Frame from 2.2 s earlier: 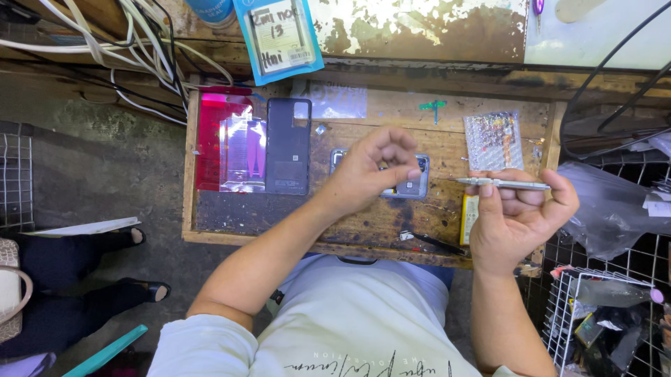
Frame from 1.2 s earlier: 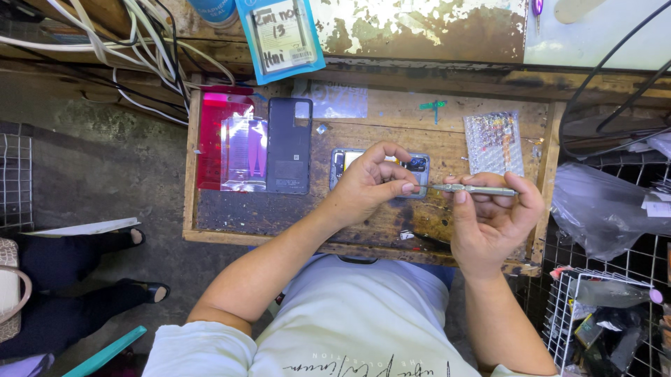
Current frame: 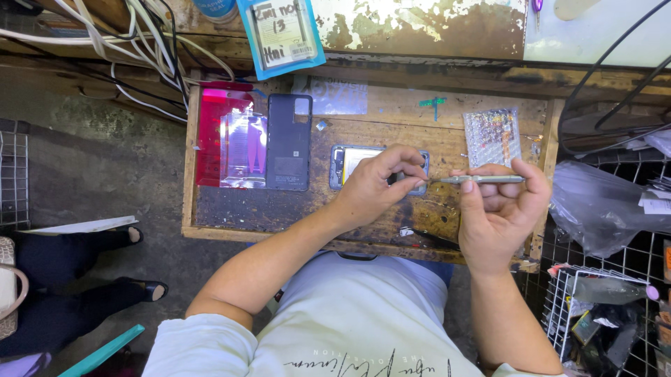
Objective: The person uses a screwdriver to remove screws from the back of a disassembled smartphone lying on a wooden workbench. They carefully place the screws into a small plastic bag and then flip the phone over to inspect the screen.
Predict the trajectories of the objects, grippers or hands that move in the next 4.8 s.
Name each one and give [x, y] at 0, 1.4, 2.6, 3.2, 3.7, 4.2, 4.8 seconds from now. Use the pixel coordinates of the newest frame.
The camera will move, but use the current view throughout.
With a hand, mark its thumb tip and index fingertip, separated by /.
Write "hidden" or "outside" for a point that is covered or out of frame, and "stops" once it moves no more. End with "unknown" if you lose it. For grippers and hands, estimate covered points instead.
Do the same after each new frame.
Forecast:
silver precision screwdriver: [479, 179] [443, 159] [436, 167] [499, 167] [500, 180] [470, 190] [462, 193]
left hand: [420, 184]/[420, 162] [417, 183]/[437, 148] [380, 133]/[382, 117] [378, 51]/[376, 52] [408, 144]/[409, 138] [416, 191]/[410, 186] [415, 196]/[413, 191]
right hand: [466, 184]/[511, 167] [439, 177]/[449, 166] [430, 172]/[446, 167] [497, 169]/[511, 172] [485, 179]/[525, 177] [458, 196]/[504, 180] [451, 200]/[490, 178]

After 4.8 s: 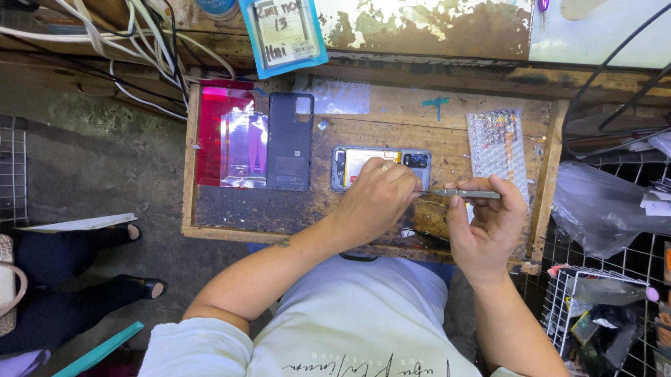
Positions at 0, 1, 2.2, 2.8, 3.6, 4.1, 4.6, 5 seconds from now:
silver precision screwdriver: [464, 193] [466, 187] [451, 158] [437, 156] [441, 156] [446, 155] [496, 158] [489, 177]
left hand: [417, 196]/[415, 190] [421, 193]/[418, 187] [409, 163]/[428, 158] [386, 199]/[403, 145] [389, 184]/[397, 143] [361, 14]/[356, 14] [368, 14]/[362, 12] [403, 156]/[402, 155]
right hand: [453, 200]/[493, 178] [454, 194]/[493, 172] [446, 163]/[456, 150] [438, 153]/[459, 156] [442, 155]/[458, 153] [442, 161]/[459, 153] [494, 160]/[517, 161] [478, 175]/[517, 173]

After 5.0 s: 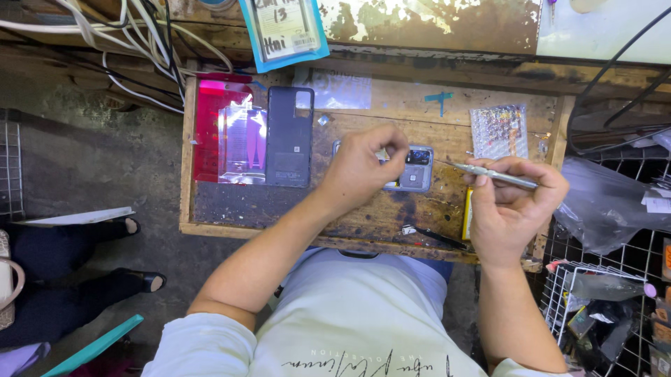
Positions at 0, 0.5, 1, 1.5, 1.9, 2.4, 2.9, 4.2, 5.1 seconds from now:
silver precision screwdriver: [493, 175] [480, 189] [470, 203] [459, 204] [460, 201] [455, 172] [442, 173] [427, 166] [460, 165]
left hand: [405, 153]/[404, 152] [403, 191]/[403, 190] [398, 205]/[398, 204] [400, 196]/[401, 199] [403, 201]/[400, 196] [406, 176]/[424, 164] [400, 180]/[419, 165] [365, 45]/[361, 43] [369, 8]/[361, 8]
right hand: [482, 174]/[522, 172] [467, 192]/[509, 182] [458, 208]/[500, 192] [450, 209]/[490, 193] [447, 206]/[490, 184] [442, 177]/[473, 163] [433, 176]/[447, 164] [429, 168]/[447, 170] [458, 169]/[467, 159]

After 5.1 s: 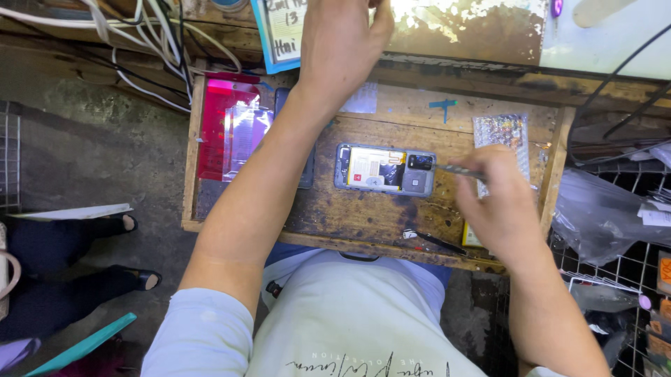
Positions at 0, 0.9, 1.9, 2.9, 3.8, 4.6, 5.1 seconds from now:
silver precision screwdriver: [464, 172] [506, 200] [475, 199] [468, 195] [437, 197] stops
left hand: [382, 16]/[374, 16] [423, 185]/[424, 187] [412, 187]/[415, 181] [425, 200]/[433, 189] [410, 206]/[429, 185] [389, 199]/[396, 151] [388, 197]/[397, 149]
right hand: [462, 175]/[472, 165] [489, 204]/[538, 199] [464, 204]/[512, 194] [454, 197]/[487, 179] [439, 213]/[449, 207] [439, 204]/[453, 204] [435, 199]/[448, 197]

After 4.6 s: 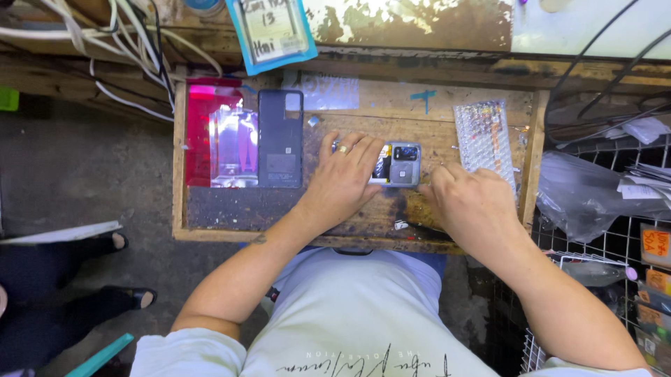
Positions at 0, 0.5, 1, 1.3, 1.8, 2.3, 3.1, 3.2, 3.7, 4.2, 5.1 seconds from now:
silver precision screwdriver: [419, 188] [419, 183] [415, 185] [417, 188] [422, 188] [422, 184] [498, 178] [488, 177] [471, 178] [470, 185] [458, 187]
left hand: [377, 191]/[380, 142] [375, 189]/[381, 140] [375, 192]/[377, 141] [375, 191]/[377, 140] [374, 191]/[378, 142] [378, 153]/[380, 121] [380, 16]/[376, 8] [393, 53]/[390, 50] [402, 191]/[399, 191] [397, 190]/[398, 192] [413, 190]/[408, 185]
right hand: [426, 191]/[439, 190] [422, 187]/[433, 184] [420, 188]/[433, 187] [420, 194]/[436, 189] [426, 193]/[442, 193] [427, 196]/[428, 189] [485, 182]/[531, 171] [479, 179]/[524, 168] [459, 183]/[503, 168] [459, 190]/[506, 177] [447, 192]/[492, 174]

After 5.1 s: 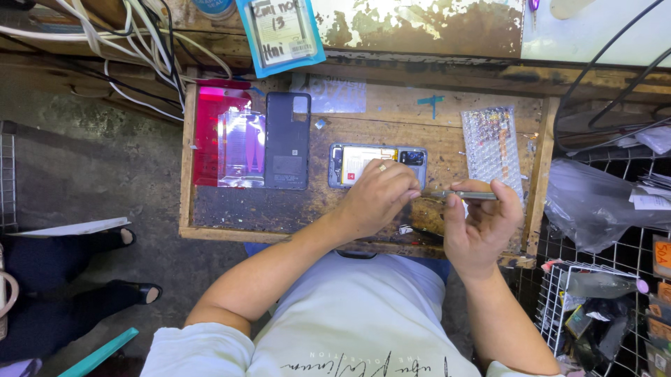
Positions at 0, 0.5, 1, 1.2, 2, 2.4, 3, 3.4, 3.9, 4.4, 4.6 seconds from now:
silver precision screwdriver: [463, 195] [475, 189] [467, 185] [457, 185] [434, 182] [432, 184] [430, 184] [430, 183] [422, 183] [452, 160] [413, 164]
left hand: [417, 197]/[412, 191] [423, 197]/[416, 190] [406, 194]/[423, 181] [398, 197]/[422, 178] [356, 193]/[360, 151] [344, 193]/[347, 148] [336, 193]/[332, 141] [335, 192]/[330, 142] [338, 195]/[341, 142] [376, 194]/[374, 166] [393, 201]/[389, 184]
right hand: [451, 200]/[498, 183] [462, 193]/[507, 178] [452, 189]/[491, 172] [444, 189]/[477, 176] [431, 183]/[449, 182] [431, 189]/[449, 185] [428, 190]/[446, 184] [431, 185]/[444, 183] [430, 188]/[438, 186] [444, 172]/[487, 131] [408, 180]/[441, 138]

